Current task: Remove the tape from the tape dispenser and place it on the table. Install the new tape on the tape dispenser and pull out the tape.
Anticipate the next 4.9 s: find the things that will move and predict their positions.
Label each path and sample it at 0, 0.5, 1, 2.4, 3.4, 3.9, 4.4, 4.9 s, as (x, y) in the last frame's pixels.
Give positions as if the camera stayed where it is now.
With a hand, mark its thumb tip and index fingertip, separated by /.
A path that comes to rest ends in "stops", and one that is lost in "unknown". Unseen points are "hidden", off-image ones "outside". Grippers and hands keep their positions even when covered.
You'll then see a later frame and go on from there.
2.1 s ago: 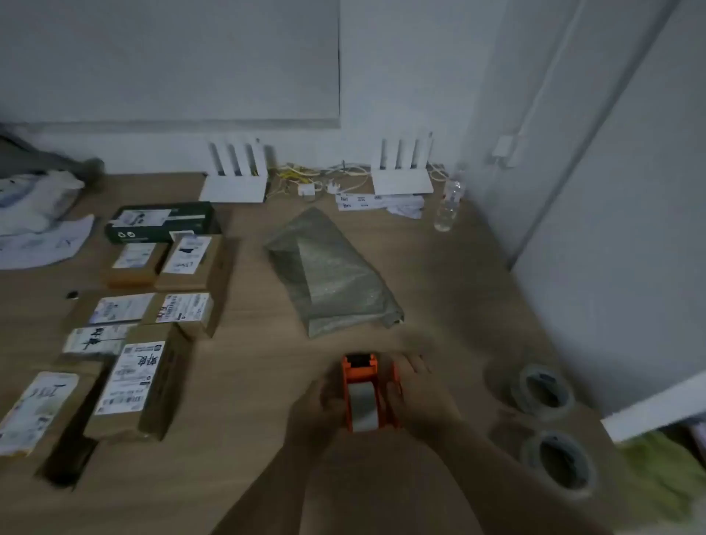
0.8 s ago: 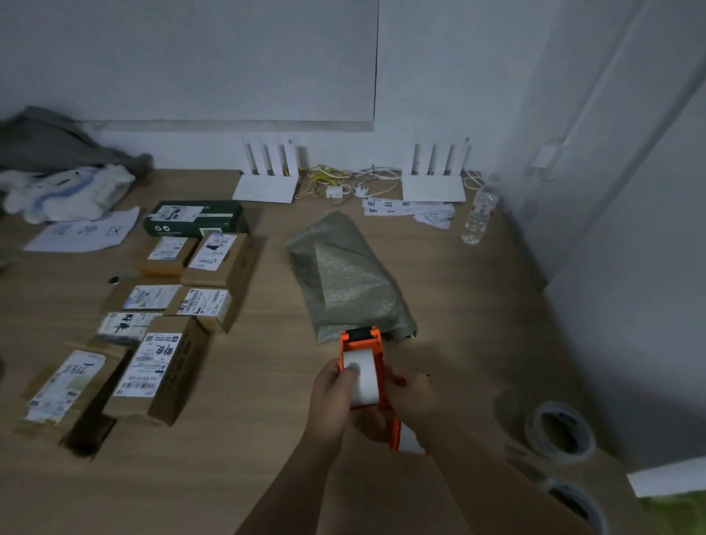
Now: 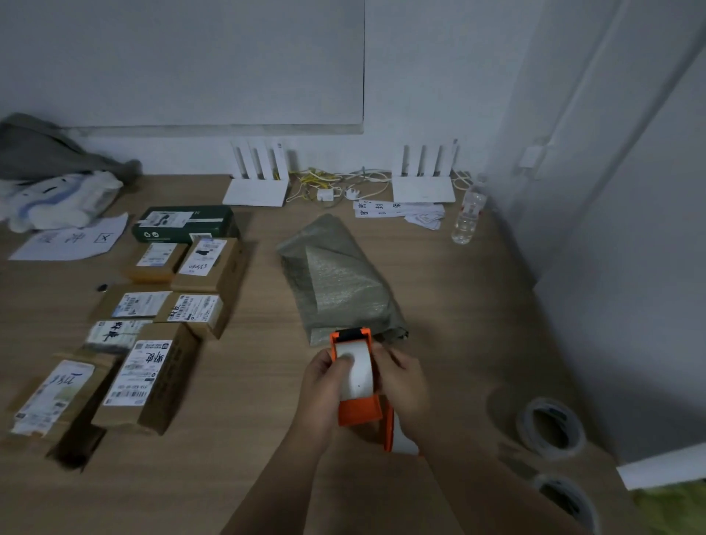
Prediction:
orange tape dispenser: (355, 373) (344, 380) (344, 382) (344, 400) stops
orange tape dispenser: (395, 426) (395, 426) (395, 426) (395, 426) (414, 407) (415, 391) (419, 393) (410, 398)
thin whitish tape roll: (355, 370) (394, 356) (475, 355) (474, 365) stops
thin whitish tape roll: (403, 437) (403, 437) (403, 437) (403, 437) (406, 429) (407, 404) (407, 395) (421, 391)
left hand: (350, 360)/(362, 352) (337, 360)/(347, 359) (336, 366)/(343, 370) (338, 416)/(328, 403) (409, 412)/(412, 418) (408, 386)/(414, 387) (407, 374)/(417, 379) (415, 368)/(395, 364)
right hand: (374, 349)/(363, 359) (394, 349)/(396, 363) (468, 368)/(466, 367) (426, 419)/(419, 418) (433, 427)/(434, 427) (429, 421)/(420, 418) (430, 414)/(430, 409) (428, 378)/(424, 388)

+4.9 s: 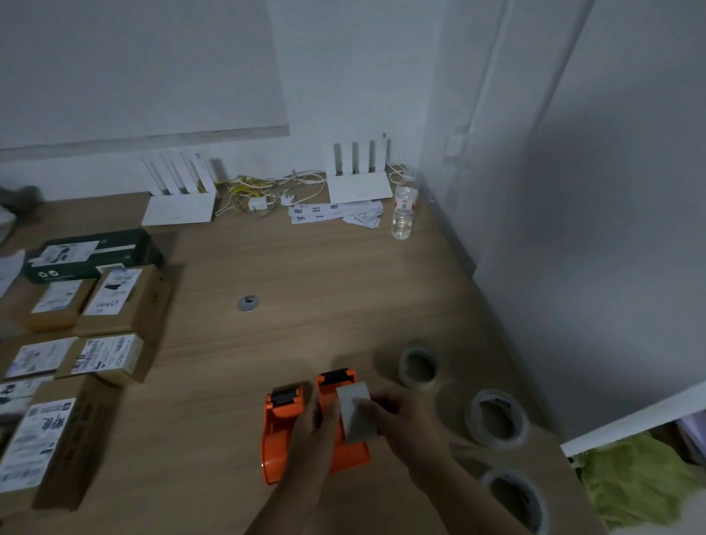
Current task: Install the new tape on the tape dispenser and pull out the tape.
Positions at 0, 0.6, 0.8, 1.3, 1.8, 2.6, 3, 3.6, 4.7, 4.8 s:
orange tape dispenser: (342, 424) (349, 411) (348, 410) (347, 409) (346, 421) (336, 433) stops
thin whitish tape roll: (356, 411) (459, 338) (460, 349) stops
thick clear tape roll: (496, 419) (496, 419) (496, 419) (496, 419) (496, 419) (489, 413) (489, 414) (476, 398) (321, 396) (322, 397)
left hand: (341, 393)/(329, 385) (344, 393)/(335, 383) (344, 393)/(327, 381) (341, 402)/(335, 388) (346, 421)/(332, 408) (331, 430)/(328, 418) (300, 438)/(307, 432) (260, 451)/(271, 448) (275, 444)/(283, 437) (277, 440)/(283, 441)
right hand: (358, 400)/(356, 410) (456, 355)/(454, 348) (459, 357)/(456, 352) (451, 361)/(453, 357) (430, 421)/(424, 403) (472, 397)/(479, 411) (469, 398)/(478, 415) (464, 397)/(476, 405) (331, 408)/(331, 407) (333, 408)/(332, 408)

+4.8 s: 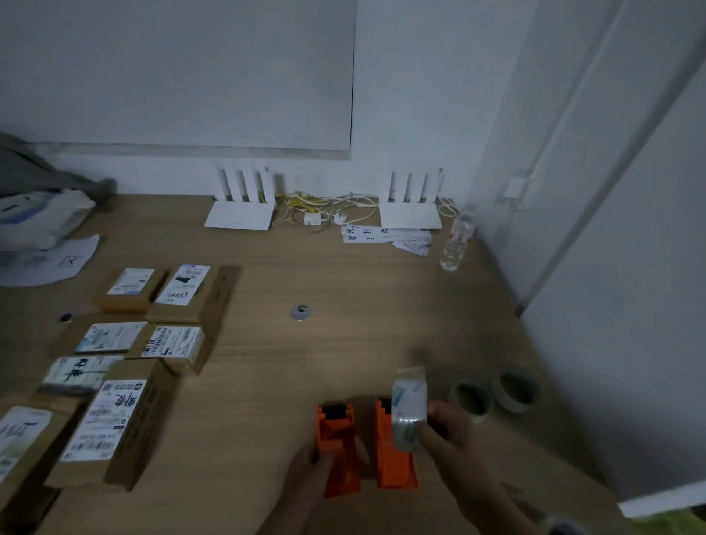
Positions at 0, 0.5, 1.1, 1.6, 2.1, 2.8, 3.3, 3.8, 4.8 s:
orange tape dispenser: (339, 447) (341, 426) (332, 401) (344, 396) (343, 388) (344, 399) (345, 402) (341, 411) (339, 425)
thick clear tape roll: (409, 411) (385, 414) (364, 417) (357, 422) (345, 419) (348, 441) (349, 447) (344, 455) (327, 454)
left hand: (339, 450)/(344, 452) (339, 426)/(344, 430) (333, 410)/(346, 406) (335, 400)/(352, 397) (351, 415)/(348, 402) (362, 431)/(351, 412) (360, 447)/(348, 415) (360, 454)/(347, 428) (352, 448)/(334, 446)
right hand: (412, 425)/(409, 424) (389, 425)/(380, 417) (372, 423)/(356, 414) (364, 419)/(346, 408) (356, 426)/(335, 407) (346, 383)/(352, 393) (348, 394)/(352, 400) (343, 395)/(345, 398) (342, 360)/(343, 340)

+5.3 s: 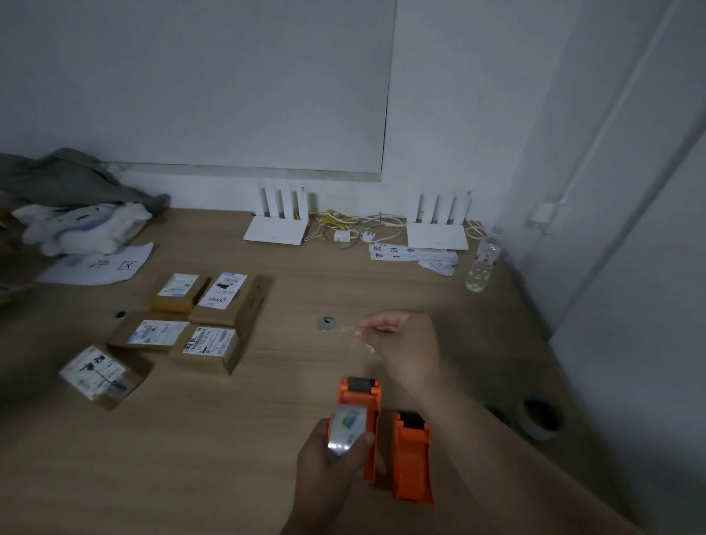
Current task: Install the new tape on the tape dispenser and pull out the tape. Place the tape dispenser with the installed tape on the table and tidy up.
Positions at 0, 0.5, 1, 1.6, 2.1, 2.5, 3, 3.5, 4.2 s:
orange tape dispenser: (357, 417) (357, 410) (357, 399) (353, 397) (349, 395) (350, 401) (348, 415) (334, 450) (332, 458)
thick clear tape roll: (347, 431) (362, 436) (357, 434) (352, 437) (346, 430) (345, 433) (336, 441) (324, 468) (323, 476)
left hand: (369, 441)/(355, 432) (372, 446)/(366, 438) (356, 435)/(362, 439) (356, 445)/(359, 442) (344, 433)/(353, 433) (339, 431)/(347, 428) (312, 430)/(309, 435) (326, 472)/(313, 468) (317, 472)/(307, 455)
right hand: (355, 330)/(358, 326) (366, 297)/(370, 294) (359, 295)/(363, 296) (358, 340)/(364, 337) (372, 369)/(365, 385) (366, 402)/(343, 421) (345, 452)/(352, 446) (344, 466)/(357, 457) (344, 471)/(355, 454)

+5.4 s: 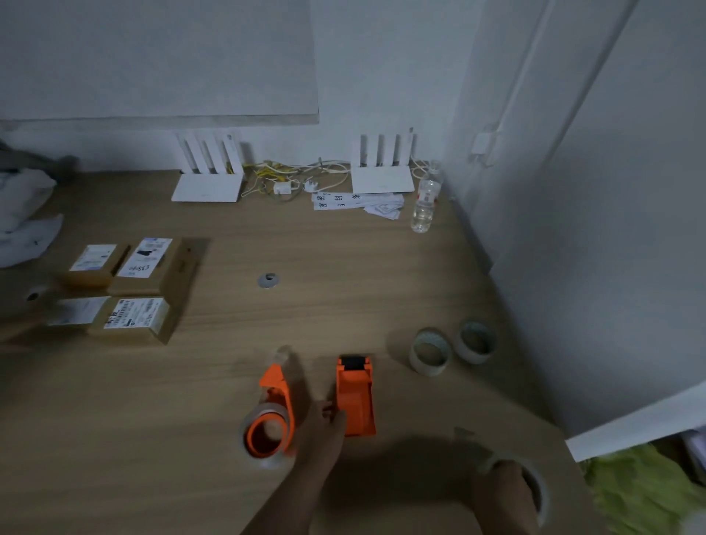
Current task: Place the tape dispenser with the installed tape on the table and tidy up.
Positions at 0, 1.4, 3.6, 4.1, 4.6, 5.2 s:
orange tape dispenser: (355, 395) (339, 382) hidden hidden (321, 370) (313, 347)
thick clear tape roll: (516, 489) (362, 376) hidden hidden (325, 395) (313, 378)
left hand: (340, 411)/(336, 406) (337, 383)/(348, 385) unknown
right hand: (478, 475)/(498, 475) (378, 369)/(365, 371) (345, 297)/(342, 297) (345, 284)/(339, 290) (353, 270)/(356, 289) (352, 286)/(361, 292)

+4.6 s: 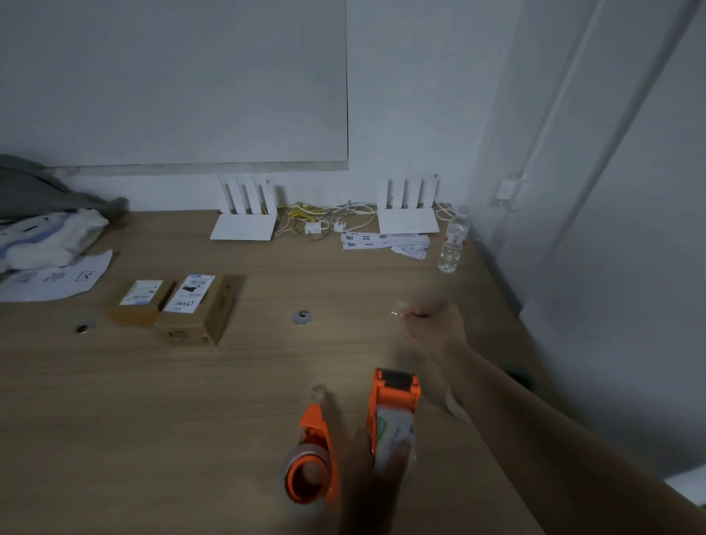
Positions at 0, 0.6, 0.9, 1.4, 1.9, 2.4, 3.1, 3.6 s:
orange tape dispenser: (393, 414) (393, 393) (397, 394) (391, 389) (399, 405) (411, 431) (403, 451) (402, 452)
thick clear tape roll: (395, 439) (397, 425) (401, 425) (393, 417) (388, 428) (403, 449) (396, 470) (398, 468)
left hand: (372, 511)/(354, 484) (403, 431)/(390, 432) (409, 433)/(398, 432) (403, 424)/(395, 421) (390, 418)/(383, 420) (382, 439)/(381, 440) (380, 480)/(373, 463) (376, 468)/(354, 445)
right hand: (398, 312)/(404, 331) (394, 327)/(402, 333) (390, 345)/(401, 352) (410, 347)/(398, 370) (396, 426)/(385, 422) (415, 456)/(424, 447) (410, 472)/(421, 461) (406, 476)/(417, 462)

